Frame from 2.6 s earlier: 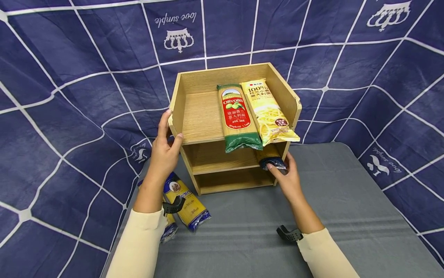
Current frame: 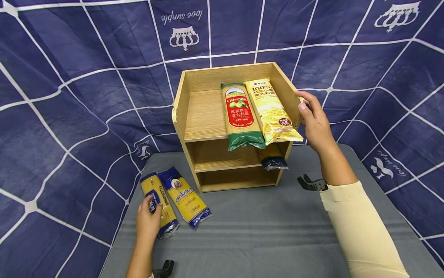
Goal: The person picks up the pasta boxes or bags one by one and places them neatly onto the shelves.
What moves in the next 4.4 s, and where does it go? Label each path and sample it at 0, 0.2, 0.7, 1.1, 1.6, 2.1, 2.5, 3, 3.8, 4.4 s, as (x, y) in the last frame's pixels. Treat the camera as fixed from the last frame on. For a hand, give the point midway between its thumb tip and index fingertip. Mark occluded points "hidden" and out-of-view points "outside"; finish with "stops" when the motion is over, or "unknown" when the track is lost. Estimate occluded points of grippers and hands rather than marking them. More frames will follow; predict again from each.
left hand: (149, 203) (148, 209) (149, 213) (157, 218) (157, 219) (154, 219) (152, 218) (158, 220) (155, 219) (154, 220)

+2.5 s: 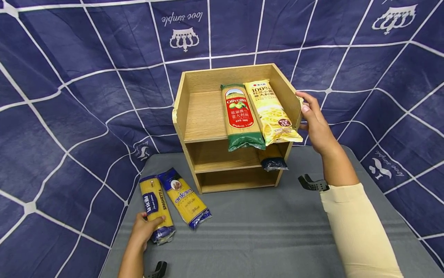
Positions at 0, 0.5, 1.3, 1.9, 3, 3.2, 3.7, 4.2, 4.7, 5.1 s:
La Sicilia spaghetti bag: (157, 208) (159, 210) (157, 212) (155, 211) (158, 197) (161, 197) (163, 196) (170, 197) (179, 199) (186, 199)
left hand: (152, 219) (157, 221) (155, 220) (153, 221) (157, 215) (160, 215) (164, 214) (169, 214) (175, 215) (179, 215)

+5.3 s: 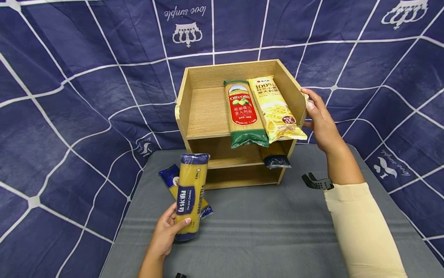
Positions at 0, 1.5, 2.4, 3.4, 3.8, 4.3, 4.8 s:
La Sicilia spaghetti bag: (191, 196) (208, 189) (208, 179) (210, 168) (210, 167) (210, 166) (209, 162)
left hand: (184, 212) (200, 202) (196, 191) (200, 184) (202, 190) (210, 199) (208, 192)

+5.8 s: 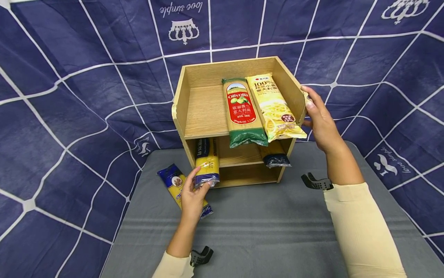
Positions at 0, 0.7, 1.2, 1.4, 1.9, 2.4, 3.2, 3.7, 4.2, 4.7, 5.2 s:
left hand: (202, 177) (198, 172) (199, 172) (202, 174) (204, 173) (198, 179) (180, 198) (172, 205) (175, 206) (180, 204) (181, 207)

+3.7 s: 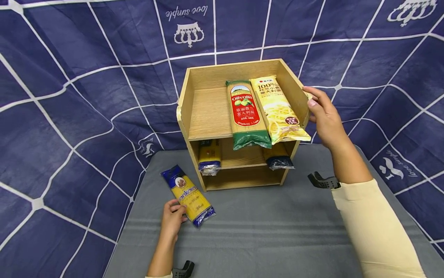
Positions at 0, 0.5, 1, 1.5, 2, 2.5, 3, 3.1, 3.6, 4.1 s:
blue and yellow Ankara pasta bag: (188, 195) (187, 196) (187, 195) (188, 195) (187, 196) (188, 197) (188, 198) (187, 199) (187, 203) (188, 205)
left hand: (176, 205) (179, 206) (183, 204) (184, 207) (182, 206) (181, 207) (182, 207) (181, 206) (183, 206) (185, 211)

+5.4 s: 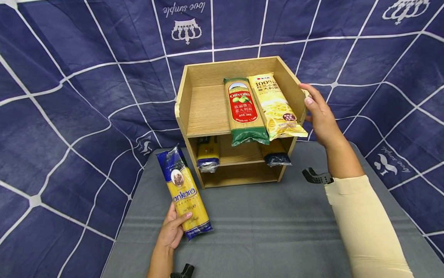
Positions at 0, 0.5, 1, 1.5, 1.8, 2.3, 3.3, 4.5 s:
blue and yellow Ankara pasta bag: (185, 193) (185, 193) (186, 193) (187, 194) (189, 195) (197, 196) (208, 193) (223, 188)
left hand: (183, 207) (185, 208) (186, 209) (187, 212) (190, 214) (196, 214) (205, 210) (219, 202)

